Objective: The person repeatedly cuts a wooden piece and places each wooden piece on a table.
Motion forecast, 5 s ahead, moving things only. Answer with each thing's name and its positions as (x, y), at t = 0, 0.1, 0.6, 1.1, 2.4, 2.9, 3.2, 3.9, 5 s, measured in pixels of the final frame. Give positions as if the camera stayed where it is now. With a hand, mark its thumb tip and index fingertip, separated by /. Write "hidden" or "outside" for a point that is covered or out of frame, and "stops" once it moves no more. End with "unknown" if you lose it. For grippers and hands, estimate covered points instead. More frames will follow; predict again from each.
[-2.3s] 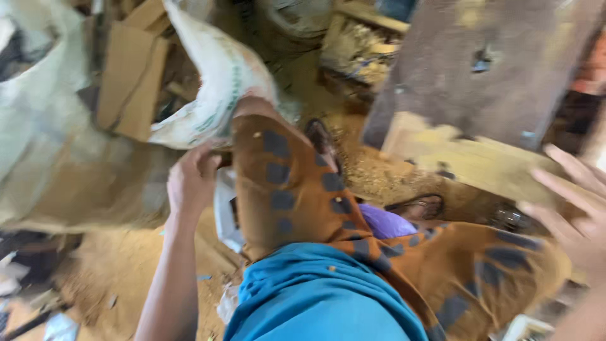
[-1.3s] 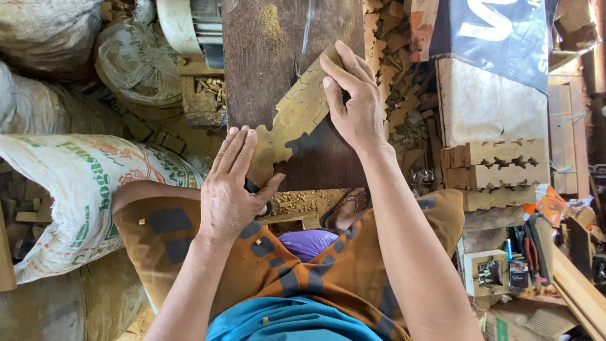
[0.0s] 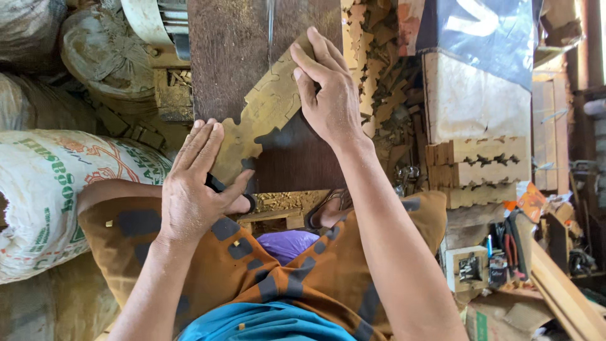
long notched wooden board: (265, 112) (266, 109) (262, 105) (251, 101) (253, 79) (244, 92) (257, 101) (282, 98) (294, 79)
left hand: (247, 171)/(219, 125) (247, 170)/(219, 125) (245, 168)/(219, 121) (209, 144)/(196, 92) (184, 49)/(187, 29) (178, 133)/(181, 97) (201, 166)/(201, 143) (304, 189)/(296, 169) (350, 147)/(344, 133)
right hand: (300, 68)/(293, 46) (300, 68)/(291, 47) (299, 66)/(290, 44) (299, 86)/(301, 63) (287, 124)/(296, 80) (301, 75)/(293, 57) (299, 62)/(284, 46) (275, 50)/(252, 33) (265, 44)/(245, 37)

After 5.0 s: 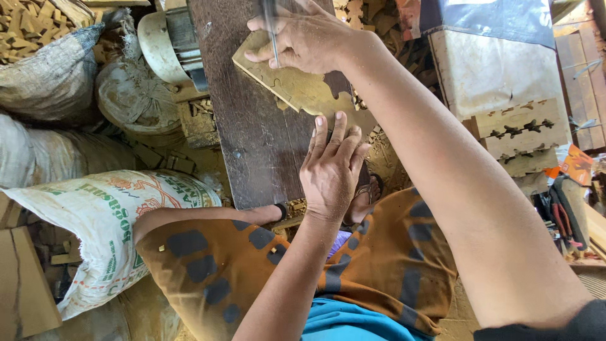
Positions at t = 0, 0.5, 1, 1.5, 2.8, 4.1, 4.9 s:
long notched wooden board: (303, 90) (302, 90) (301, 93) (301, 97) (304, 77) (291, 56) (362, 97)
small wooden cutout: hidden hidden hidden hidden hidden (270, 85) (181, 191)
left hand: (366, 143)/(358, 131) (354, 154)/(346, 142) (326, 169)/(322, 155) (300, 170)/(303, 157) (273, 74)/(257, 5) (264, 79)/(235, 52) (177, 200)/(170, 190)
right hand: (271, 63)/(252, 61) (274, 58)/(255, 49) (288, 55)/(275, 41) (290, 65)/(278, 29) (336, 139)/(334, 99) (350, 61)/(322, 40) (413, 151)/(429, 107)

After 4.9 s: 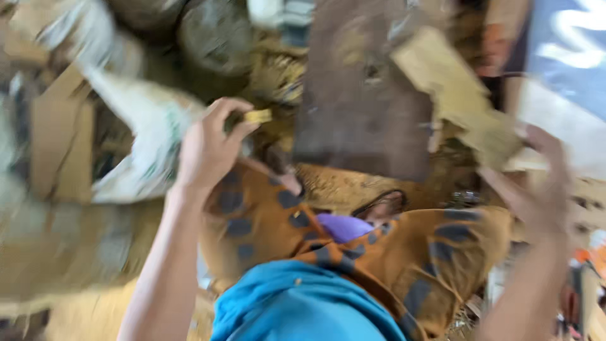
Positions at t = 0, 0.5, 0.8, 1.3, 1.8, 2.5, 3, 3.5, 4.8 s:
long notched wooden board: (459, 98) (430, 155) (379, 126) (388, 86) (390, 79) (392, 75) (389, 73) (394, 71) (406, 61)
left hand: (252, 122)/(248, 112) (168, 191)/(165, 172) (334, 156)/(320, 92) (358, 107)/(347, 48) (360, 101)/(352, 43) (362, 95)/(353, 39) (358, 94)/(354, 36) (350, 114)/(351, 59) (401, 130)/(389, 106)
right hand: (486, 168)/(525, 130) (485, 203)/(487, 168) (443, 150)/(443, 111) (422, 115)/(454, 81) (425, 109)/(456, 75) (427, 105)/(455, 70) (427, 103)/(455, 67) (441, 87)/(456, 39) (403, 9)/outside

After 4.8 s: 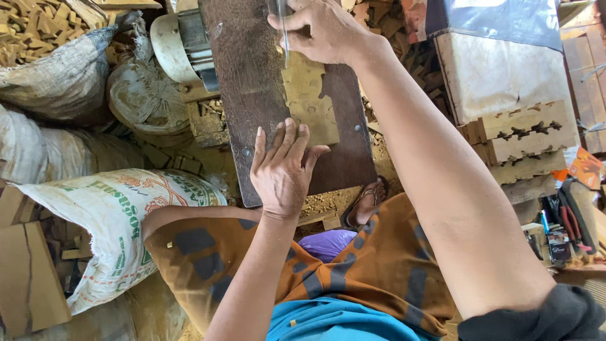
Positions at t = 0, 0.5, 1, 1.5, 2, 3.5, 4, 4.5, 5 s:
long notched wooden board: (305, 83) (306, 80) (306, 77) (308, 76) (305, 76) (287, 57) (272, 61) (277, 75) (272, 82)
left hand: (327, 147)/(306, 129) (325, 142)/(306, 125) (311, 143)/(296, 123) (294, 142)/(285, 117) (283, 138)/(277, 113) (285, 114)/(289, 117) (219, 77)/(249, 42) (231, 91)/(227, 91) (250, 126)/(233, 114)
right hand: (283, 39)/(268, 17) (281, 40)/(274, 14) (292, 45)/(289, 12) (304, 51)/(305, 7) (310, 55)/(313, 9) (295, 114)/(310, 97) (310, 121)/(310, 81) (321, 99)/(304, 68) (320, 74)/(289, 59)

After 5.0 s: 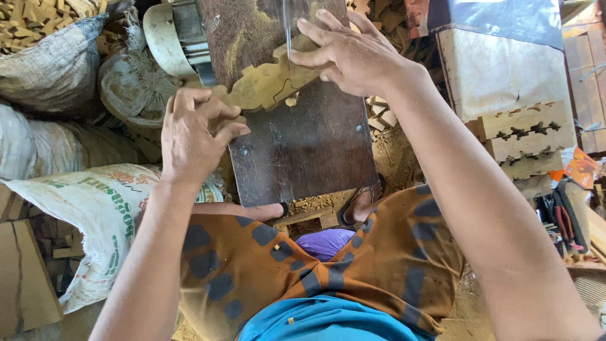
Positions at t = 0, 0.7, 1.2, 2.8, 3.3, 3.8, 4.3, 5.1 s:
long notched wooden board: (273, 81) (273, 83) (275, 72) (309, 23) (354, 100) (380, 144) (256, 144) (256, 121)
small wooden cutout: hidden hidden hidden (281, 80) (124, 266) hidden hidden hidden
left hand: (249, 126)/(232, 113) (268, 140)/(246, 129) (235, 97)/(232, 85) (279, 78)/(276, 72) (134, 282)/(130, 274) (165, 289)/(160, 288) (228, 176)/(180, 124) (222, 143)/(189, 113)
right hand: (323, 73)/(290, 56) (317, 62)/(287, 59) (328, 91)/(310, 60) (332, 89)/(350, 50) unknown

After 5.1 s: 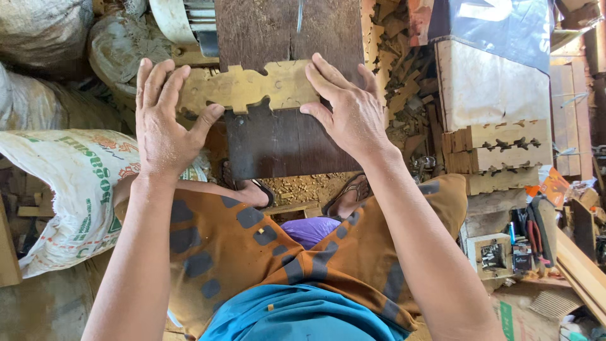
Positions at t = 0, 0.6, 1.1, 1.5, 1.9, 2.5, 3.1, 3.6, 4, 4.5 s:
long notched wooden board: (256, 88) (255, 86) (256, 97) (286, 116) (307, 117) (318, 114) (320, 108) (327, 104) (336, 98) (325, 70)
left hand: (218, 106)/(186, 70) (219, 105)/(187, 70) (218, 144)/(188, 97) (239, 182)/(246, 165) (298, 194)/(294, 180) (327, 185)/(317, 179) (332, 180)/(322, 173) (346, 170)/(335, 165) (291, 91)/(295, 81) (285, 47)/(283, 50)
right hand: (304, 106)/(308, 66) (304, 102)/(307, 61) (345, 91)/(307, 51) (348, 77)/(304, 44) (342, 69)/(299, 39) (339, 66)/(296, 34) (340, 58)/(294, 29) (294, 111)/(291, 20) (308, 107)/(284, 22) (318, 91)/(303, 18)

